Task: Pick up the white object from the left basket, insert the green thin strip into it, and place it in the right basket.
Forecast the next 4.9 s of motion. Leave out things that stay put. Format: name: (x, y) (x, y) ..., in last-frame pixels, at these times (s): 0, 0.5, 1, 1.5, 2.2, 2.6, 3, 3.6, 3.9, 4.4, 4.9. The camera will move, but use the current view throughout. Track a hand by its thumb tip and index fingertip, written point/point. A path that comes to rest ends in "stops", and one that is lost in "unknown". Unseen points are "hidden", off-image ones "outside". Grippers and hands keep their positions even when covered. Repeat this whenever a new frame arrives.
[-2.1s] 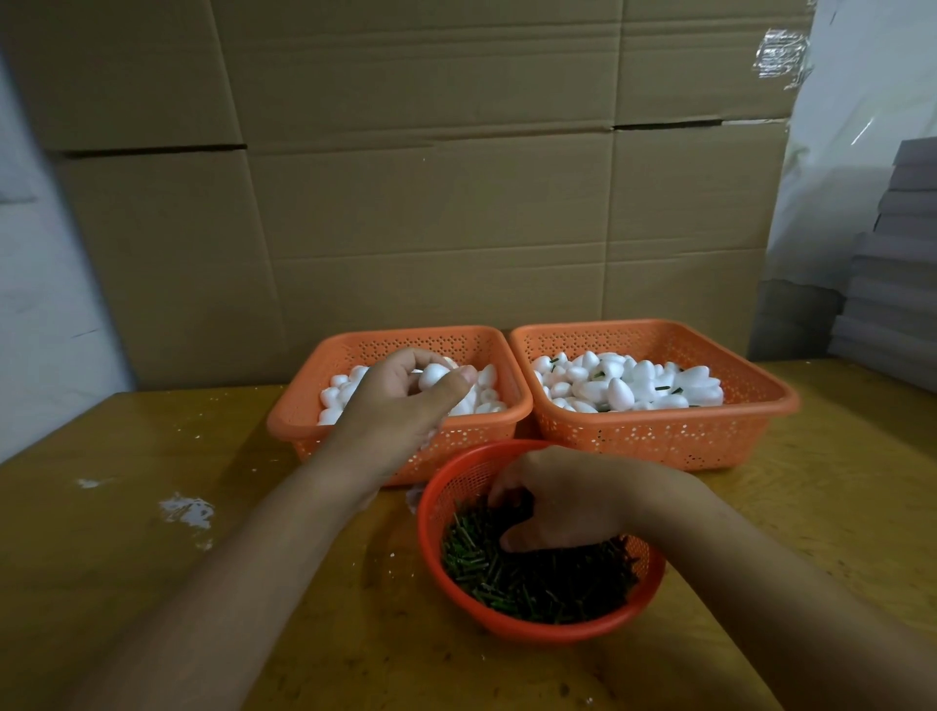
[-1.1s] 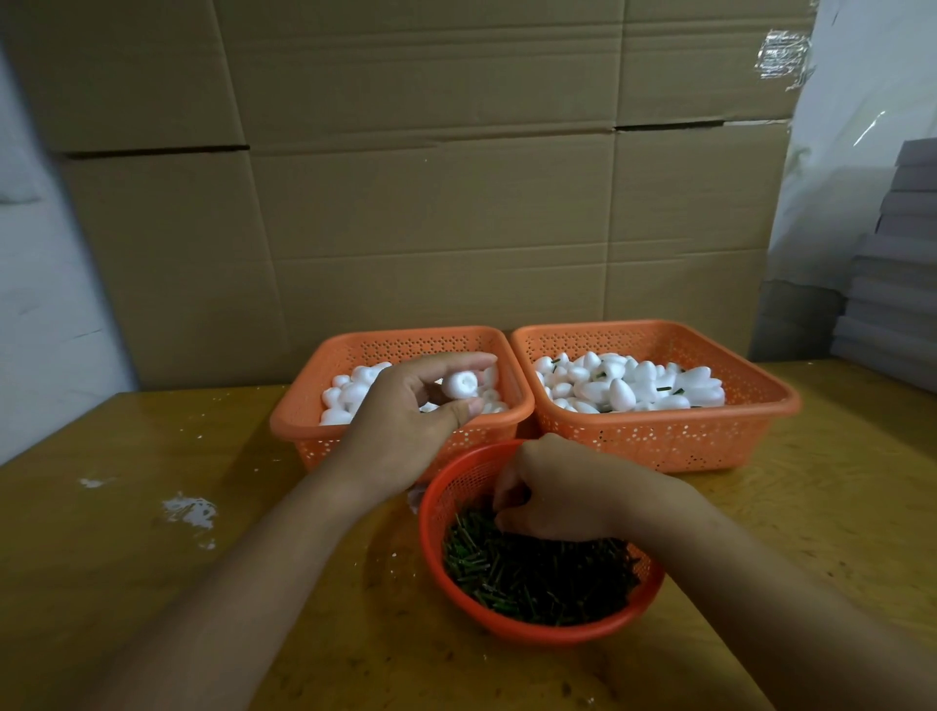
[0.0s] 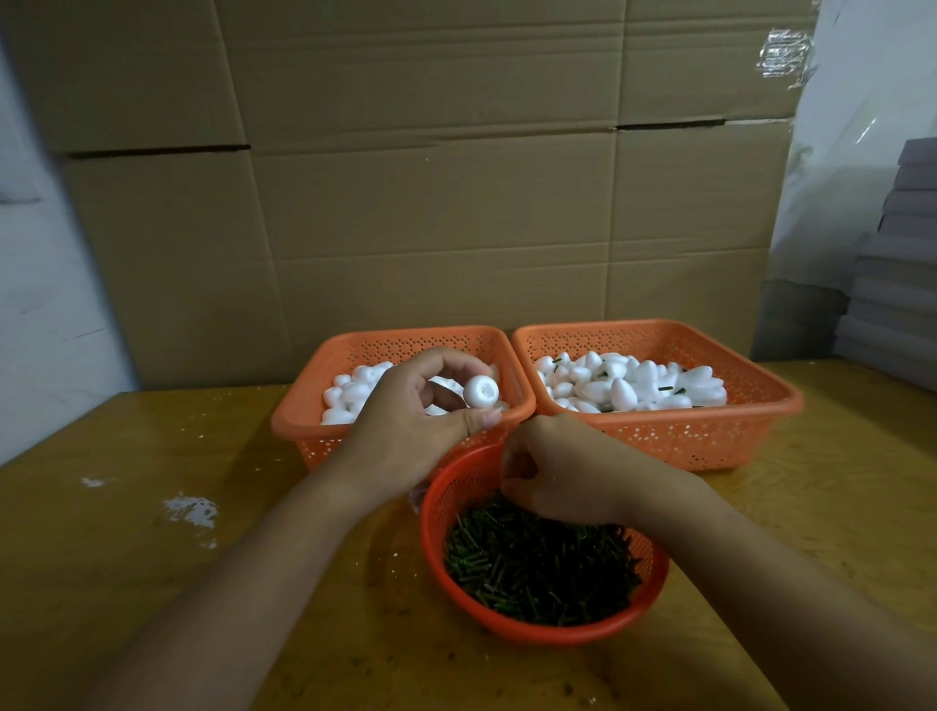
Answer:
white foam bud: (480, 391) (479, 391) (474, 386) (471, 388) (477, 392) (475, 394) (480, 375) (481, 377) (483, 384) (487, 364) (485, 375)
thin green stem: hidden hidden hidden (513, 363) (501, 384) hidden hidden hidden hidden hidden hidden
left hand: (506, 416)/(493, 380) (506, 414)/(495, 379) (499, 402)/(478, 364) (497, 402)/(485, 370) (502, 410)/(493, 379) (499, 413)/(494, 379) (490, 391)/(477, 349) (491, 390)/(484, 359) (480, 394)/(479, 363) (487, 380)/(479, 346) (480, 386)/(478, 358)
right hand: (503, 483)/(501, 486) (507, 506)/(490, 500) (499, 453)/(489, 449) (529, 358)/(522, 358) (503, 379)/(500, 398) (498, 387)/(494, 411) (484, 404)/(481, 418) (478, 410)/(478, 424) (482, 416)/(477, 429) (477, 397)/(480, 412) (475, 410)/(475, 421)

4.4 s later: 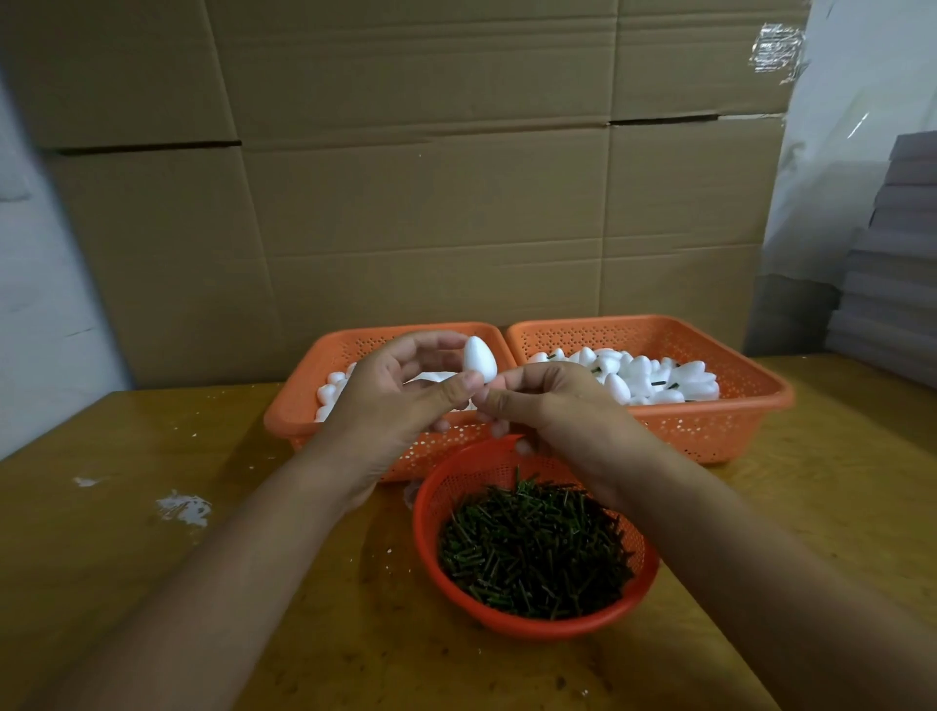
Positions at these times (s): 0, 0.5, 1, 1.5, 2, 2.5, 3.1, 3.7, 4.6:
white foam bud: (479, 359) (477, 371) (475, 375) (475, 370) (473, 369) (581, 308) hidden hidden hidden
left hand: (479, 376)/(471, 342) (472, 382)/(470, 354) (468, 388)/(470, 358) (480, 387)/(475, 353) (477, 387)/(471, 354) (446, 356)/(445, 339) (431, 360)/(443, 345) (462, 381)/(465, 363) (535, 424)/(497, 416)
right hand: (469, 393)/(472, 408) (467, 405)/(468, 416) (472, 408)/(469, 423) (467, 404)/(468, 421) (463, 405)/(466, 420) (568, 342)/(565, 348) (521, 399)/(506, 397) (490, 549)/(467, 504) (490, 549)/(473, 501)

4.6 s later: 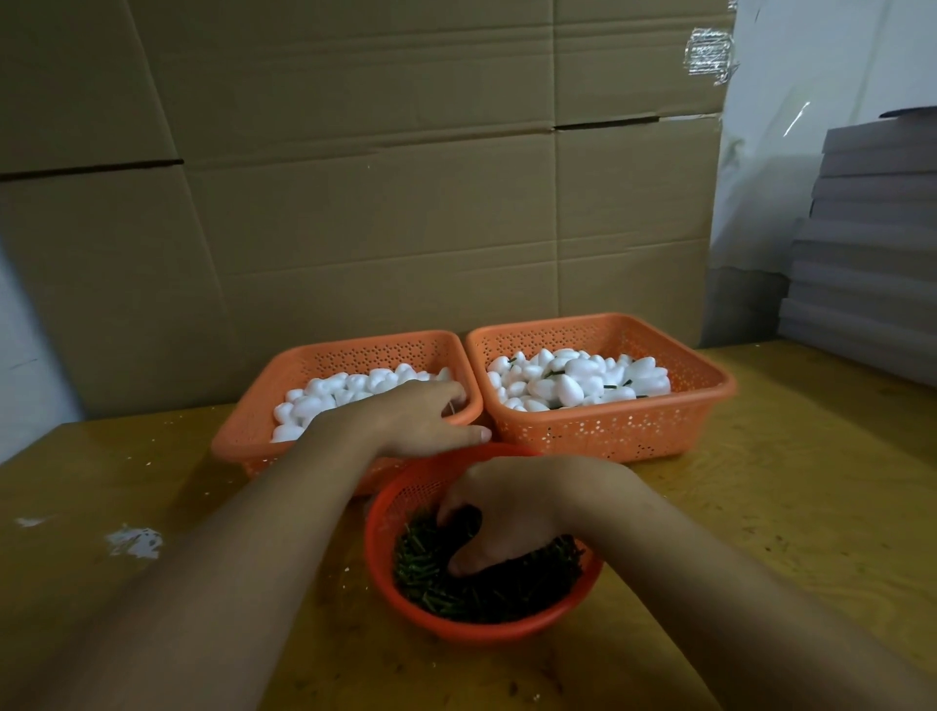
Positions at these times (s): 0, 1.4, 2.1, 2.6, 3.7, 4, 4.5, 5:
white foam bud: hidden (392, 383) (391, 380) (391, 380) (391, 376) (395, 375) (417, 389) (411, 378)
left hand: (490, 430)/(454, 424) (422, 376)/(410, 354) (392, 371)/(406, 328) (421, 381)/(407, 358) (385, 353)/(406, 388) (388, 352)/(414, 379) (431, 414)/(427, 365) (426, 387)/(429, 359)
right hand: (446, 559)/(432, 512) (449, 563)/(437, 514) (450, 565)/(433, 506) (451, 564)/(435, 508) (451, 564)/(441, 514) (450, 561)/(440, 512) (449, 561)/(436, 519) (472, 539)/(452, 518)

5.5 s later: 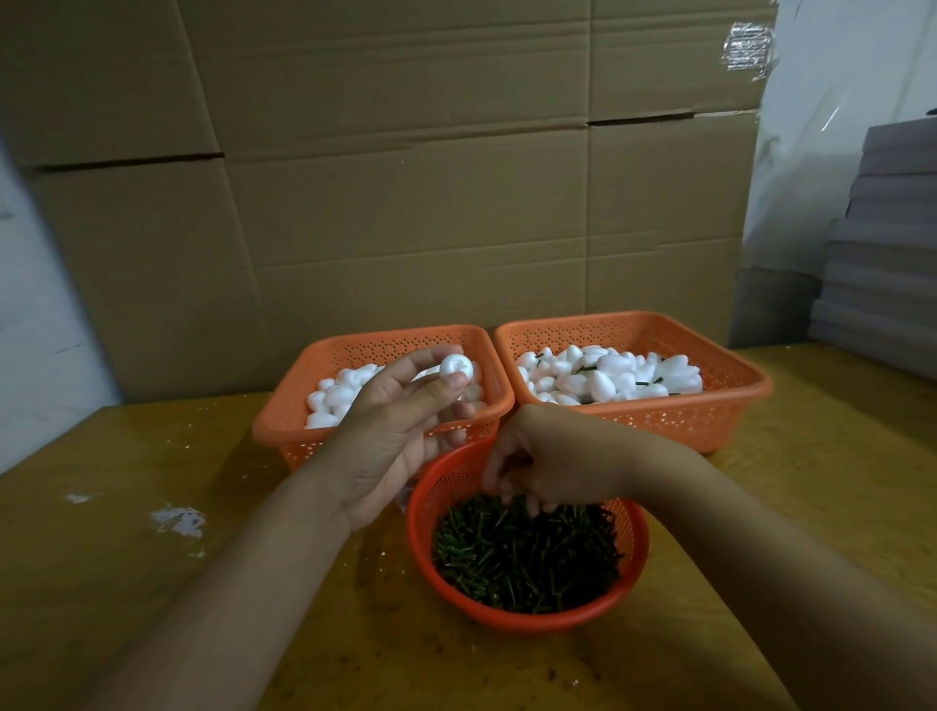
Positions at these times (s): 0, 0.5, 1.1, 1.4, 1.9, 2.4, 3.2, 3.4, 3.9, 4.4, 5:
white foam bud: (455, 368) (455, 369) (451, 367) (447, 370) (518, 517) (505, 519) (470, 399) (452, 381) (456, 373) (454, 368) (466, 373)
thin green stem: hidden hidden (481, 464) (473, 426) (506, 387) (503, 387) (516, 355) (512, 359) (499, 368) (483, 357) hidden
left hand: (472, 380)/(468, 351) (468, 381)/(468, 353) (464, 380)/(464, 351) (457, 375)/(465, 354) (453, 387)/(476, 386) (531, 520)/(545, 483) (464, 367)/(489, 375) (444, 351)/(466, 360) (455, 369)/(462, 353) (442, 353)/(464, 362) (459, 372)/(455, 359)
right hand: (515, 474)/(485, 489) (492, 485)/(474, 479) (490, 481)/(467, 465) (469, 448)/(466, 440) (502, 373)/(498, 372) (498, 376)/(495, 375) (514, 345)/(512, 342) (510, 349)/(505, 345) (501, 364)/(495, 354) (496, 346)/(484, 347) (483, 366)/(477, 372)

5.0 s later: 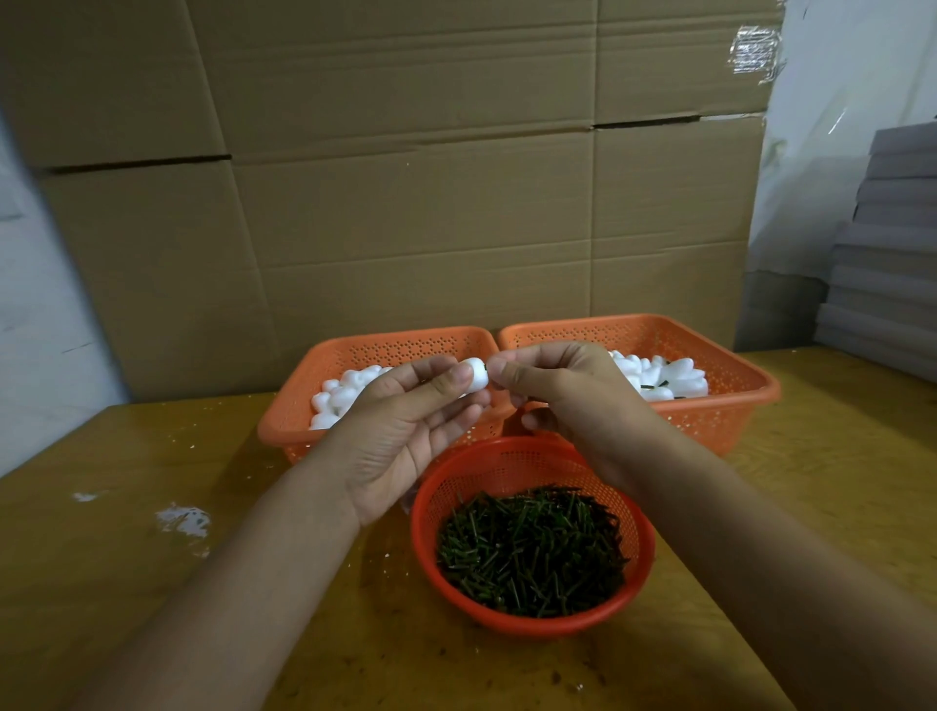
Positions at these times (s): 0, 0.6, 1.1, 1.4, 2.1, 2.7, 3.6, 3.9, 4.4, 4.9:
left hand: (465, 374)/(460, 361) (457, 359)/(457, 344) (460, 352)/(461, 339) (474, 367)/(465, 344) (463, 371)/(468, 349) (468, 364)/(463, 344) (441, 377)/(450, 351) (441, 377)/(451, 350) (430, 375)/(441, 350) (415, 356)/(423, 337)
right hand: (488, 368)/(482, 374) (471, 392)/(467, 402) (472, 388)/(471, 397) (469, 393)/(473, 406) (472, 387)/(469, 406) (476, 379)/(473, 395) (651, 365)/(640, 378) (602, 379)/(592, 374) (541, 375)/(525, 391) (521, 571)/(492, 532)

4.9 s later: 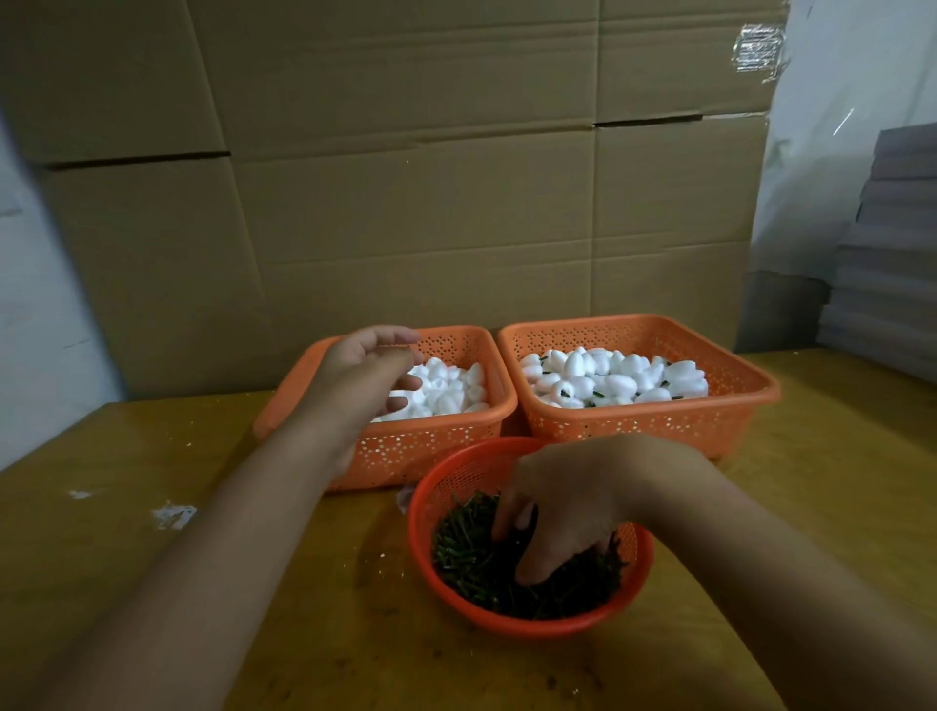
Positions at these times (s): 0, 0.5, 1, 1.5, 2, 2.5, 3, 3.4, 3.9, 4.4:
white foam bud: hidden hidden hidden hidden hidden (477, 385) (482, 405) (483, 386) (484, 390) (479, 384)
left hand: (412, 354)/(420, 335) (416, 388)/(433, 362) (412, 420)/(424, 403) (407, 418)/(417, 393) (412, 389)/(411, 381) (489, 400)/(497, 372) (495, 431)/(500, 377) (475, 355)/(504, 388) (509, 415)/(502, 361) (498, 410)/(491, 371)
right hand: (518, 573)/(489, 533) (519, 579)/(493, 543) (514, 573)/(496, 535) (513, 572)/(495, 533) (510, 571)/(495, 532) (512, 571)/(497, 532) (512, 573)/(497, 533) (510, 575)/(495, 533) (498, 523)/(503, 521) (498, 482)/(497, 498)

